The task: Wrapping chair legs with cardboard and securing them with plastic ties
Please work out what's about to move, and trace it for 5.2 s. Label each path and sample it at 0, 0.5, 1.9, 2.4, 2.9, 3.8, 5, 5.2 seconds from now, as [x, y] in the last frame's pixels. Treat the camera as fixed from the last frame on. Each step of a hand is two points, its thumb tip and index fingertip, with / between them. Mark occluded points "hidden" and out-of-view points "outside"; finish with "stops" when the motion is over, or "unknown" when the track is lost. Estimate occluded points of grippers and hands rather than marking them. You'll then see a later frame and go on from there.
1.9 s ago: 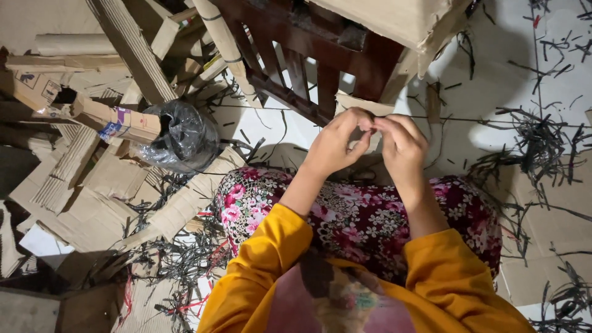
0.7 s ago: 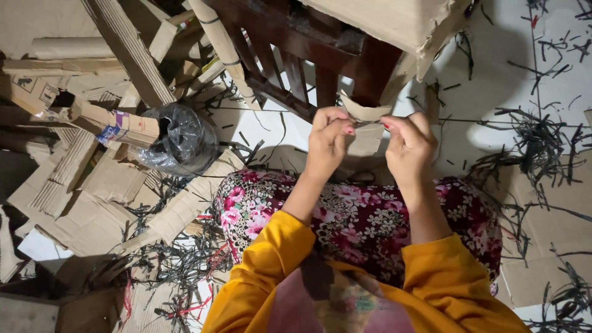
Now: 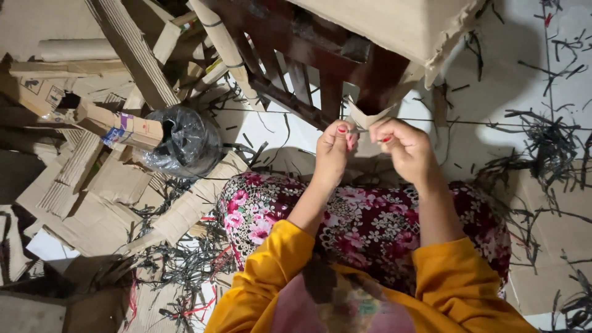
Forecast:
left hand: [341, 123]/[352, 139] [320, 110]/[325, 112] [375, 133]/[363, 132] [371, 131]/[370, 134] [370, 136]/[361, 127] [342, 131]/[346, 128] [356, 231]/[357, 234] [362, 230]/[356, 233]
right hand: [383, 133]/[378, 145] [381, 129]/[379, 141] [376, 143]/[372, 146] [373, 131]/[367, 139] [379, 129]/[376, 132] [391, 128]/[385, 127] [359, 192]/[366, 193] [376, 212]/[383, 209]

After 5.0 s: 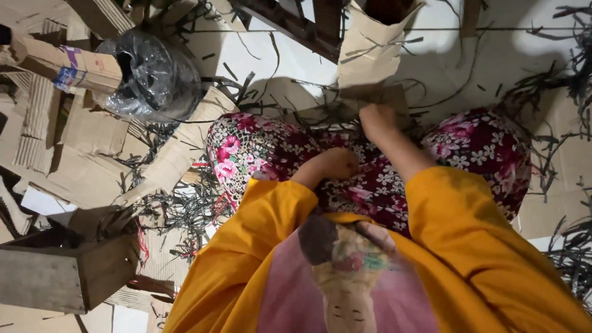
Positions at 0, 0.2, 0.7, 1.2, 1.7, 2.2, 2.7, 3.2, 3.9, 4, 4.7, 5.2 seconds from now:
black-handled metal scissors: hidden [368, 137] [437, 122] [448, 114] [422, 121] [401, 104] [384, 124] [359, 150] hidden hidden hidden hidden
black plastic tie: [375, 46] [375, 46] [375, 46] [394, 43] [370, 47] stops
black plastic tie: hidden hidden hidden hidden hidden hidden hidden hidden [374, 123] [376, 121] [416, 76] [439, 25]
left hand: [359, 169]/[359, 173] [365, 170]/[358, 173] [372, 78]/[348, 62] [390, 56]/[397, 37] [360, 62]/[358, 53] [356, 67]/[353, 69] [349, 169]/[356, 168] [353, 180]/[367, 169] [369, 119]/[366, 127] [365, 112]/[365, 121] [360, 92]/[337, 52] [352, 79]/[350, 48]
right hand: [362, 125]/[370, 126] [381, 149]/[389, 145] [448, 171]/[443, 134] [469, 157]/[453, 142] [465, 166]/[441, 159] [432, 139]/[415, 136] [412, 148]/[406, 138] [376, 119]/[376, 120] [383, 134]/[380, 128] [387, 131]/[384, 125] [489, 64]/[493, 55] [502, 22]/[494, 23]

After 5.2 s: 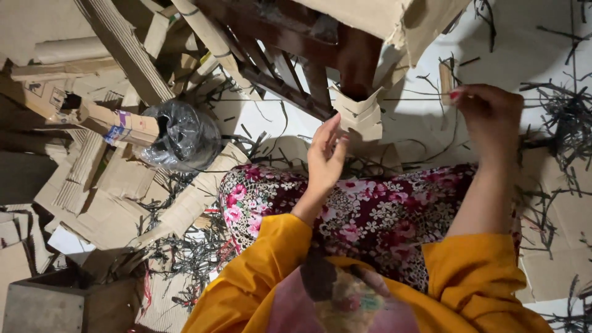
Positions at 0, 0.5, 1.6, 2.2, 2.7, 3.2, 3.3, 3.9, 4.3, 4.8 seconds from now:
black plastic tie: [407, 99] [379, 99] [358, 122] [348, 122] [347, 136] [340, 145] [357, 143] [377, 132] [377, 133] [368, 133]
left hand: [341, 138]/[339, 115] [332, 126]/[312, 115] [325, 133]/[327, 135] [322, 132]/[319, 130] [326, 144]/[319, 146] [343, 156]/[336, 154] [362, 152]/[357, 151] [368, 137]/[377, 136] [367, 135]/[379, 137] [369, 138]/[371, 138]
right hand: [458, 97]/[451, 98] [406, 78]/[404, 74] [389, 102]/[390, 110] [367, 130]/[380, 120] [365, 134]/[365, 132] [342, 127]/[359, 133] [349, 137]/[363, 137] [385, 131]/[396, 147] [392, 127]/[395, 146] [370, 132]/[365, 132]

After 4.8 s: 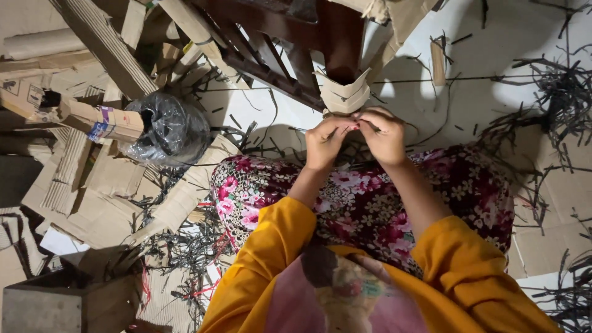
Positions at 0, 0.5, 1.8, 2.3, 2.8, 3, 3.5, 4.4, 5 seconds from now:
black plastic tie: [355, 117] [352, 120] [337, 120] [333, 123] [333, 123] [334, 122] [331, 122] [340, 117] [345, 117]
left hand: [357, 122]/[359, 122] [352, 123]/[348, 113] [332, 120]/[324, 109] [334, 118]/[325, 107] [337, 136]/[333, 127] [342, 135]/[342, 132] [336, 132]/[333, 134] [330, 132]/[323, 127] [336, 121]/[333, 121]
right hand: [358, 116]/[352, 116] [352, 124]/[353, 130] [345, 124]/[340, 129] [343, 126]/[344, 137] [344, 126]/[340, 130] [343, 129]/[340, 132] [345, 124]/[339, 131] [365, 106]/[353, 110] [365, 109]/[353, 111]

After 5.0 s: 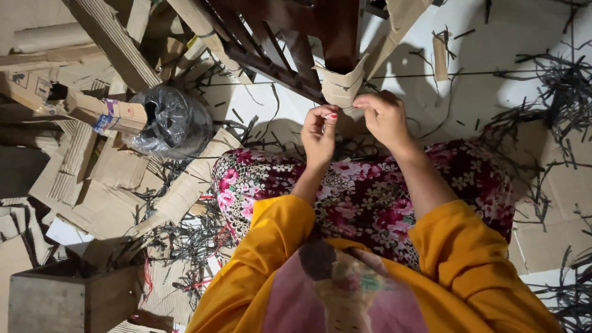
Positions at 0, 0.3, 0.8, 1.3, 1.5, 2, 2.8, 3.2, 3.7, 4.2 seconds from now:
left hand: [335, 111]/[332, 112] [338, 110]/[324, 105] [344, 114]/[334, 120] [349, 110]/[339, 114] [351, 110]/[342, 115] [349, 113]/[335, 111] [340, 108]/[328, 94] [337, 109]/[329, 94] [335, 109]/[326, 93] [341, 122]/[330, 94]
right hand: [365, 101]/[353, 102] [364, 101]/[353, 103] [359, 102]/[353, 104] [362, 108]/[359, 111] [359, 114]/[357, 121] [340, 115]/[346, 112] [348, 111]/[342, 112] stops

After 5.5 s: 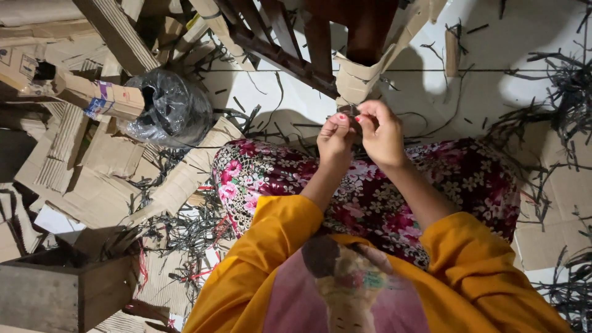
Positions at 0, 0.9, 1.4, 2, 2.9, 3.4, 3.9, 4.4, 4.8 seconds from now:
black-handled metal scissors: hidden [350, 157] [350, 157] [374, 161] [415, 144] [421, 145] [382, 147] [375, 148] [377, 148]
black plastic tie: [350, 109] [356, 101] [356, 101] [356, 101] [356, 101] [357, 97] [346, 104] [355, 101] [355, 101]
left hand: [345, 117]/[350, 118] [358, 188]/[354, 185] [359, 192]/[360, 185] [354, 183]/[356, 180] [357, 116]/[356, 111] [364, 102]/[365, 108] [340, 113]/[348, 129] [340, 120]/[343, 129] [345, 184]/[348, 183]
right hand: [359, 115]/[360, 109] [363, 124]/[385, 134] [373, 153]/[372, 148] [393, 168]/[391, 170] [432, 172]/[452, 184] [457, 170]/[427, 184] [398, 175]/[394, 171] [393, 171]/[391, 167] [402, 157]/[399, 145]

